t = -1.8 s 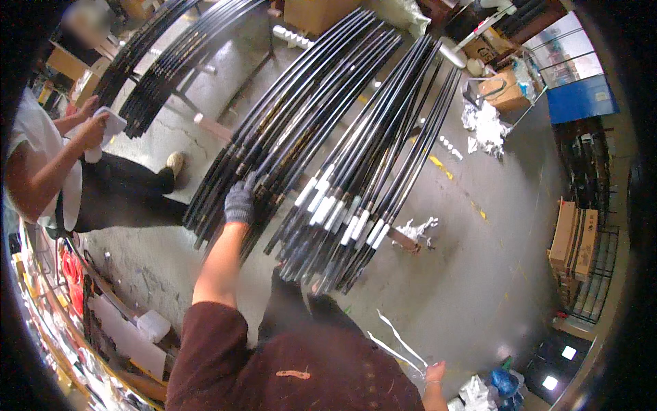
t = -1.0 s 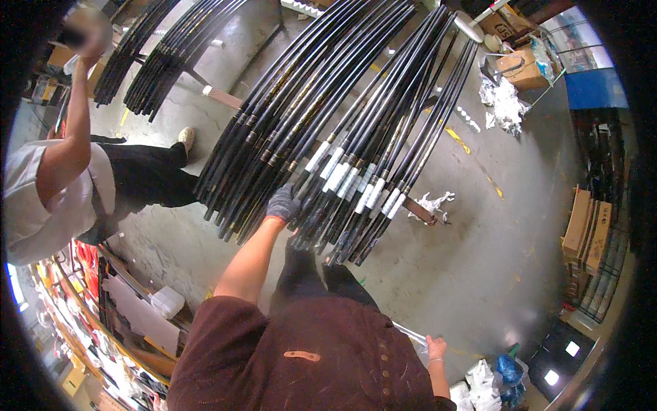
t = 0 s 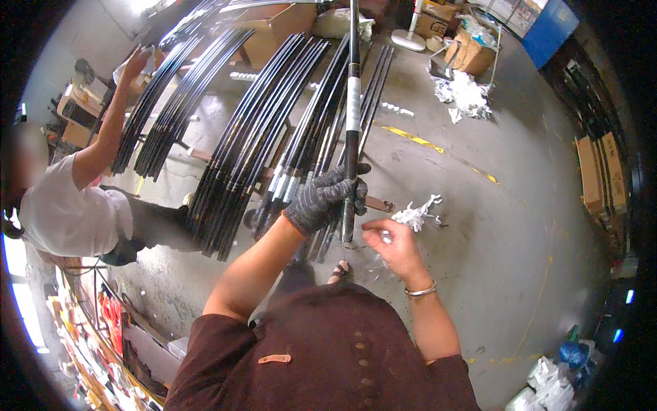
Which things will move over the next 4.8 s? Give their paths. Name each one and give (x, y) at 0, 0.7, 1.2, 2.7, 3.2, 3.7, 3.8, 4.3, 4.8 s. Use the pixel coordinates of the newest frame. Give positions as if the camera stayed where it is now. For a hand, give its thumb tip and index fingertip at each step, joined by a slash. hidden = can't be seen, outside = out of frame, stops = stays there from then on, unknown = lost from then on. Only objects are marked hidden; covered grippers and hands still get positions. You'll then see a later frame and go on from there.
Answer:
black rod section: (354, 98) (377, 94) (395, 105) (393, 124) (371, 133) (331, 153) (319, 154) (263, 145) (221, 139)
bunch of white tape strips: (384, 240) (387, 238) (397, 233) (376, 220) (373, 229) (363, 238) (369, 243) (422, 254) (478, 322)
left hand: (352, 183)/(364, 172) (377, 199)/(377, 167) (368, 213)/(372, 180) (354, 201)/(368, 183) (349, 203)/(367, 172) (323, 224)/(340, 180) (314, 224)/(332, 176) (264, 214)/(281, 188) (230, 213)/(242, 185)
right hand: (366, 237)/(367, 229) (372, 236)/(377, 234) (391, 207)/(399, 208) (371, 185)/(368, 182) (362, 207)/(372, 207) (361, 197)/(371, 197) (362, 200)/(372, 200) (430, 225)/(434, 221) (498, 290)/(501, 290)

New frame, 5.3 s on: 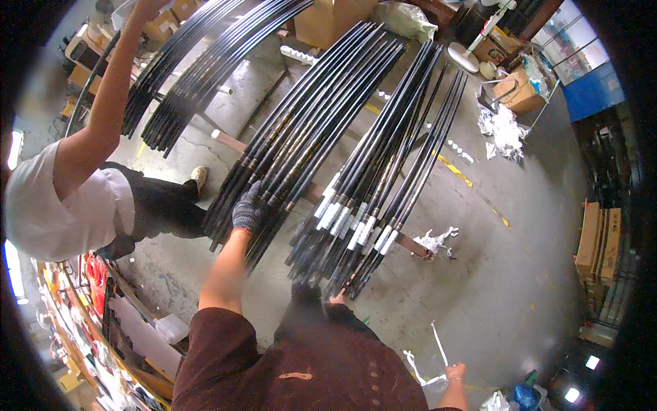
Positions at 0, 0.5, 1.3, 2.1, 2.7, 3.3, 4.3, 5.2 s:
black rod section: hidden (339, 177) (335, 169) (338, 168) (478, 169) (490, 208) (484, 229) (486, 242)
bunch of white tape strips: (429, 374) (428, 374) (417, 355) (421, 356) (441, 332) (431, 300) (460, 302) (472, 317)
left hand: (263, 201)/(260, 182) (278, 205)/(278, 194) (294, 237)/(291, 222) (312, 244)/(307, 230) (452, 300)/(461, 270) (450, 329)/(458, 296) (460, 320)/(473, 281) (459, 305)/(478, 282)
right hand: (447, 368)/(455, 366) (448, 376)/(457, 371) (436, 351)/(437, 351) (433, 355)/(434, 355) (435, 314)/(446, 299) (448, 276)/(447, 278) (477, 295)/(482, 292) (468, 314)/(471, 308)

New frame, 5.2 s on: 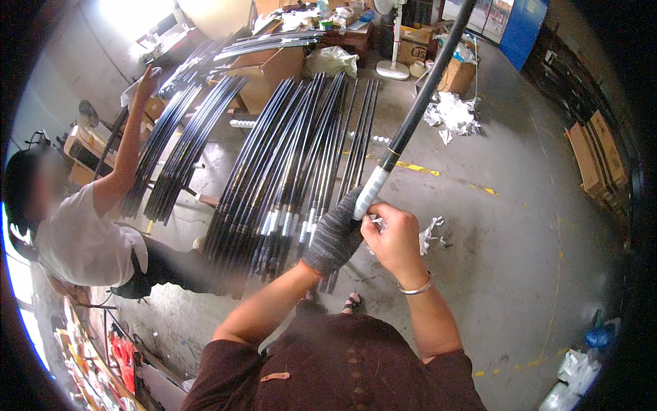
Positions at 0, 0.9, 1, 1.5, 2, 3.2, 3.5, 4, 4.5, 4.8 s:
black rod section: (380, 173) (346, 189) (325, 194) (337, 191) (268, 193) hidden hidden hidden hidden hidden
bunch of white tape strips: (377, 224) (367, 250) (366, 253) (415, 256) (459, 290) (427, 353) (431, 357) (427, 366) (429, 365) (421, 365)
bunch of black rods with white tape bands: (313, 180) (313, 180) (313, 180) (313, 180) (313, 180) (304, 195) (310, 196) stops
left hand: (365, 223)/(363, 193) (337, 256)/(347, 243) (320, 264)/(330, 252) (278, 283)/(304, 265) (249, 266)/(270, 254) (274, 241)/(263, 228) (293, 236)/(275, 220) (287, 231)/(277, 215) (328, 249)/(316, 228) (329, 247)/(324, 227)
right hand: (366, 221)/(370, 216) (356, 232)/(365, 231) (366, 230)/(373, 229) (420, 234)/(426, 233) (476, 286)/(478, 287) (435, 352)/(448, 350) (439, 351)/(453, 349) (435, 364)/(445, 363) (434, 365)/(444, 366) (433, 377)/(444, 378)

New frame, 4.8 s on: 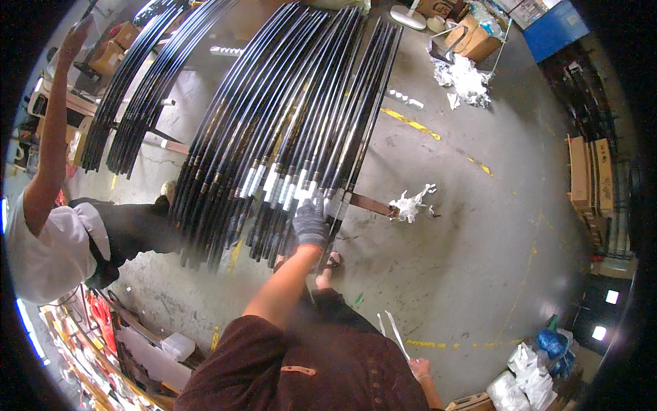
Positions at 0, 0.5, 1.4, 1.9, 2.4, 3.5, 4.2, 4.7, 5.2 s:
black rod section: hidden hidden hidden (307, 166) (318, 161) (444, 176) (425, 136) (435, 125) (439, 130)
bunch of white tape strips: (398, 344) (404, 349) (395, 341) (394, 340) (401, 314) (406, 310) (395, 332) (409, 328) (399, 318)
bunch of black rods with white tape bands: (310, 152) (302, 154) (309, 146) (345, 162) stops
left hand: (322, 218)/(318, 194) (269, 216)/(258, 201) (278, 224)/(268, 211) (310, 228)/(290, 212) (313, 227)/(314, 215) (416, 280)/(425, 214) (412, 293)/(419, 239) (421, 282)/(422, 228) (423, 288)/(427, 227)
right hand: (409, 359)/(418, 360) (407, 348)/(413, 350) (398, 341)/(403, 344) (402, 345)/(406, 351) (414, 303)/(416, 307) (407, 290)/(411, 277) (393, 315)/(400, 301) (422, 305)/(423, 302) (406, 296)/(408, 287)

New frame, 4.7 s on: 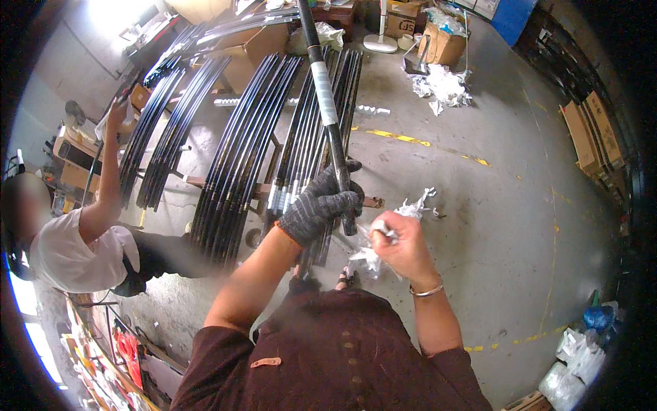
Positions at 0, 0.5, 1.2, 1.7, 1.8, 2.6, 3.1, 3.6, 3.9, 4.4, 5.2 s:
black rod section: (323, 90) (325, 92) (316, 94) (335, 105) (337, 108) (349, 105) (366, 122) (366, 125) (369, 127) (366, 131) (295, 164)
bunch of white tape strips: (370, 257) (365, 256) (366, 258) (372, 234) (382, 233) (409, 222) (370, 224) (371, 235) (366, 231) (363, 234) (381, 216)
left hand: (355, 199)/(355, 168) (353, 199)/(359, 166) (355, 198)/(354, 166) (349, 211)/(350, 174) (346, 213)/(349, 177) (336, 191)/(344, 170) (344, 197)/(354, 176) (348, 211)/(351, 175) (350, 214)/(352, 178) (351, 219)/(348, 176) (283, 242)/(298, 218)
right hand: (374, 231)/(376, 230) (365, 232)/(366, 226) (358, 227)/(371, 225) (377, 202)/(385, 207) (384, 199)/(393, 203) (416, 203)/(420, 194) (360, 187)/(361, 183) (365, 198)/(364, 198) (359, 195)/(360, 193) (357, 203)/(363, 204) (381, 185)/(391, 185)

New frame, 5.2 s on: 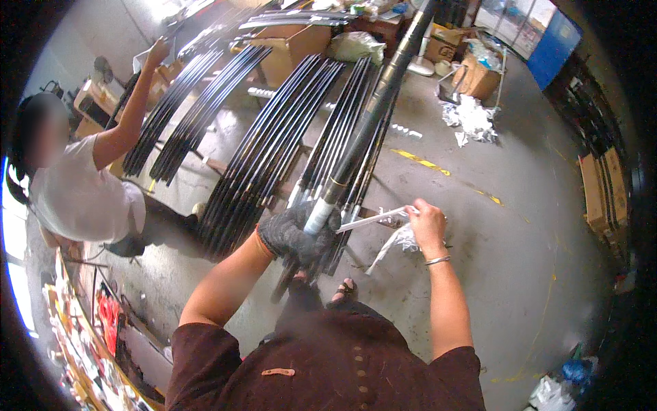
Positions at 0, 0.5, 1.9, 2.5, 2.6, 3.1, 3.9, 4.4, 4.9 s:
black rod section: (342, 175) (314, 187) (257, 179) hidden hidden hidden hidden hidden hidden
bunch of white tape strips: (402, 238) (458, 288) (469, 359) (461, 362) (462, 356) (466, 321) (472, 289) (468, 281) (479, 215)
left hand: (317, 251)/(332, 229) (295, 251)/(310, 234) (248, 210)/(251, 194) (253, 217)/(251, 199) (251, 221)/(248, 202) (217, 277)/(212, 284) (204, 262)/(214, 265) (210, 246)/(210, 252) (285, 243)/(279, 230)
right hand: (408, 209)/(417, 210) (468, 267)/(473, 268) (484, 347)/(488, 350) (482, 350)/(485, 354) (484, 343)/(486, 346) (493, 305)/(498, 302) (500, 276)/(505, 269) (493, 264)/(493, 257) (497, 204)/(504, 197)

